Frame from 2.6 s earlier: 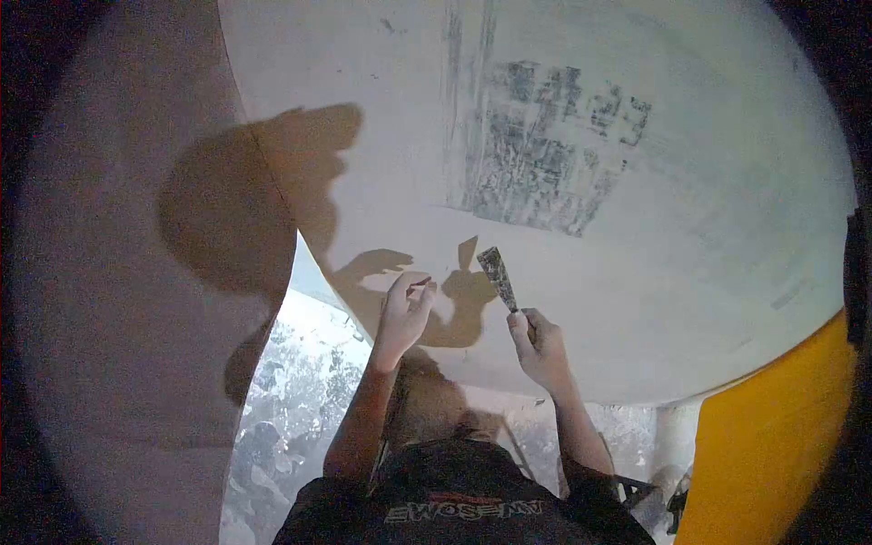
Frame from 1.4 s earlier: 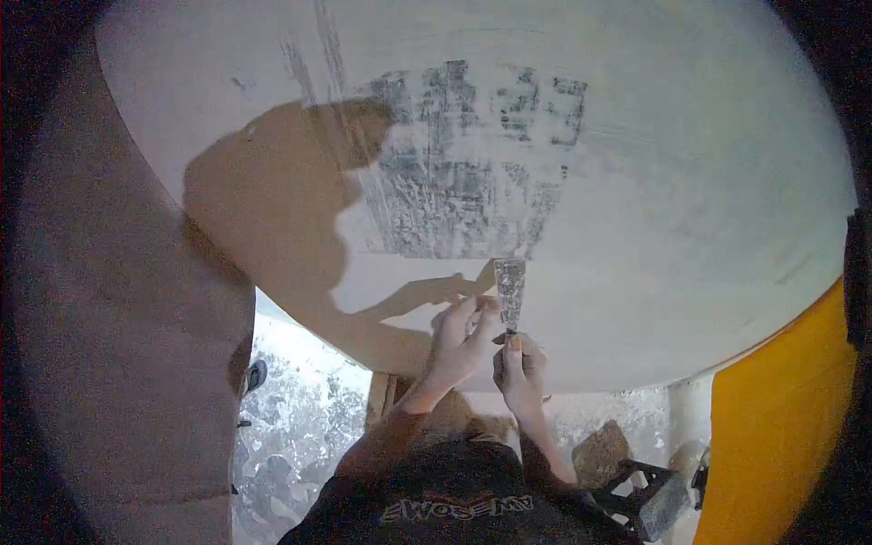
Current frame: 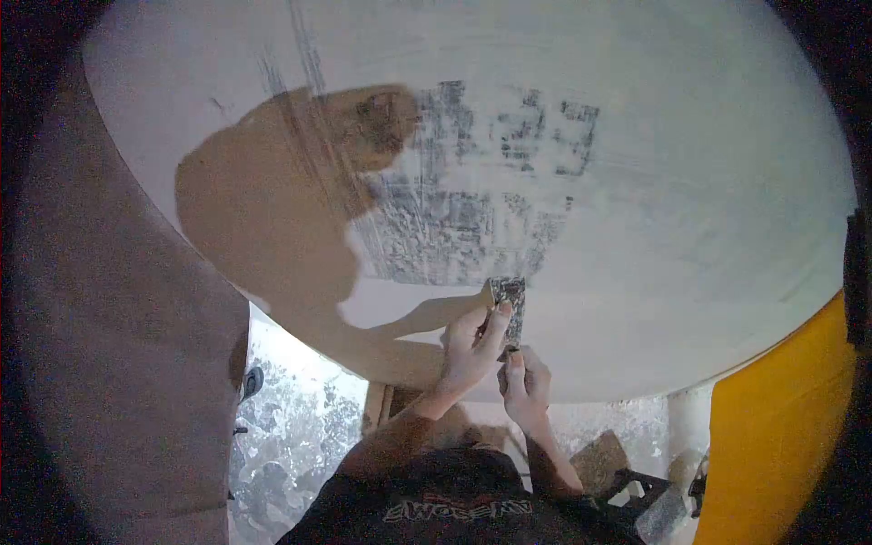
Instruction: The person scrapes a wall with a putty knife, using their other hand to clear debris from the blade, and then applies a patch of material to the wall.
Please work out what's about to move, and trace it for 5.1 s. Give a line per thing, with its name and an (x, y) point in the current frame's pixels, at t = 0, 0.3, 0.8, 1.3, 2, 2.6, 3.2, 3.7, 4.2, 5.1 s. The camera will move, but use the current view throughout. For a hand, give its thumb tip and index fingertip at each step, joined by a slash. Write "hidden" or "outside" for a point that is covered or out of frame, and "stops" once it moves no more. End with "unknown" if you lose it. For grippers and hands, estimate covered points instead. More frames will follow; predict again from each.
metal putty knife: (512, 328) (516, 323) (521, 298) (512, 320) (521, 313) (529, 314) (519, 315) (521, 283) (507, 311) (513, 285)
left hand: (507, 302)/(495, 332) (511, 298)/(498, 325) (514, 269)/(502, 307) (505, 289)/(491, 316) (517, 278)/(498, 310) (526, 281)/(509, 314) (515, 286)/(501, 315) (514, 254)/(494, 292) (506, 275)/(493, 307) (510, 252)/(496, 285)
right hand: (515, 353)/(502, 363) (519, 348)/(505, 359) (524, 329)/(506, 343) (514, 344)/(498, 360) (518, 338)/(500, 345) (528, 338)/(514, 343) (518, 341)/(503, 352) (517, 314)/(501, 329) (504, 335)/(490, 345) (508, 314)/(490, 335)

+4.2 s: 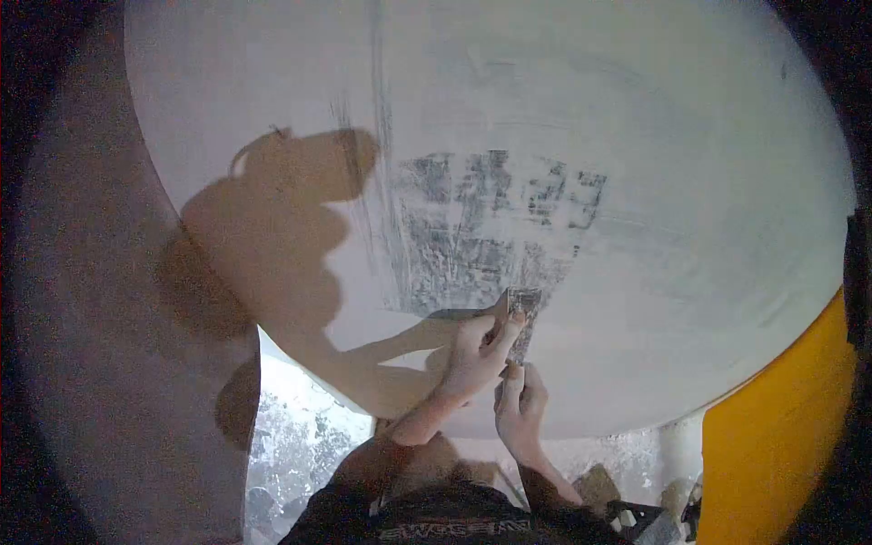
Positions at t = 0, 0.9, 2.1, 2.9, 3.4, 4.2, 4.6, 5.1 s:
metal putty knife: (519, 343) (526, 321) (487, 364) (483, 365) (496, 345) (499, 306) (424, 417) (473, 374)
left hand: (520, 312)/(507, 340) (526, 292)/(512, 320) (487, 353)/(486, 368) (485, 338)/(474, 364) (498, 315)/(487, 347) (469, 276)/(465, 301) (373, 398)/(376, 401) (454, 397)/(477, 377)
right hand: (516, 364)/(502, 374) (522, 345)/(505, 364) (492, 392)/(475, 388) (483, 386)/(471, 388) (494, 374)/(480, 386) (510, 344)/(493, 355) (431, 445)/(428, 445) (473, 415)/(471, 397)

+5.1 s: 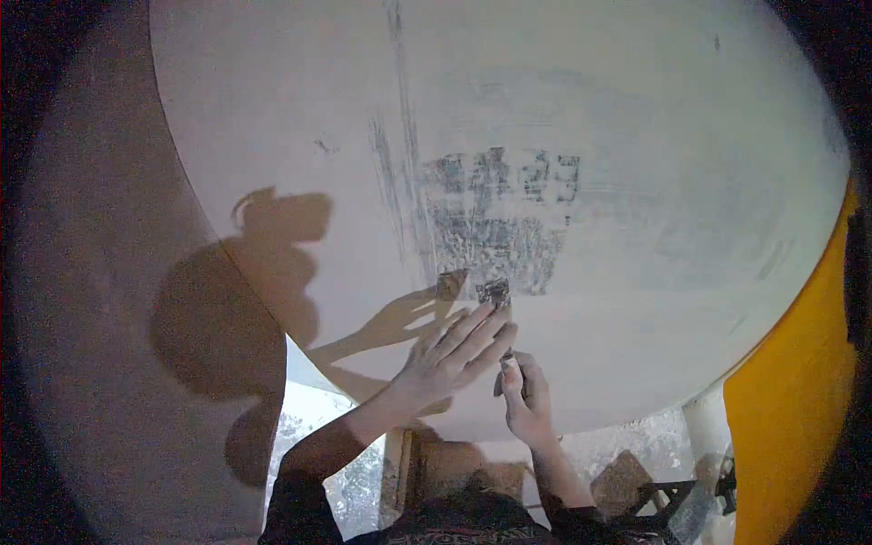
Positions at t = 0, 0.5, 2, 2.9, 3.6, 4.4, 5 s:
metal putty knife: (501, 332) (524, 278) (518, 288) (520, 245) (527, 274) (527, 241) (517, 276)
left hand: (488, 355)/(506, 330) (513, 285)/(525, 265) (515, 272)/(514, 263) (511, 228)/(516, 222) (516, 257)/(524, 243) (517, 238)/(526, 219) (510, 261)/(518, 251)
right hand: (507, 370)/(501, 358) (532, 317)/(529, 300) (520, 329)/(528, 321) (522, 292)/(530, 294) (531, 307)/(533, 313) (537, 291)/(539, 298) (525, 309)/(527, 318)

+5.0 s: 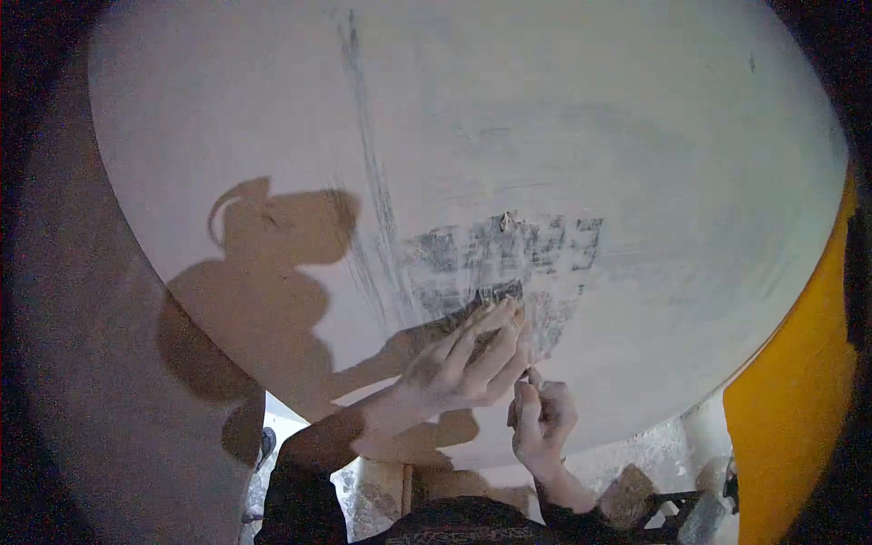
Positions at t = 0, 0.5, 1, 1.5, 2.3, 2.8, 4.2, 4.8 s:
metal putty knife: (518, 349) (544, 318) (546, 330) (513, 380) (525, 356) (505, 369) (484, 371) (486, 355)
left hand: (508, 334)/(519, 322) (529, 317)/(543, 293) (523, 324)/(538, 303) (500, 367)/(512, 353) (511, 355)/(524, 331) (493, 368)/(503, 347) (466, 354)/(475, 347) (457, 351)/(476, 329)
right hand: (527, 386)/(530, 394) (537, 366)/(540, 375) (548, 367)/(546, 375) (518, 407)/(519, 411) (533, 396)/(536, 403) (515, 410)/(519, 409) (487, 404)/(485, 408) (487, 393)/(486, 401)

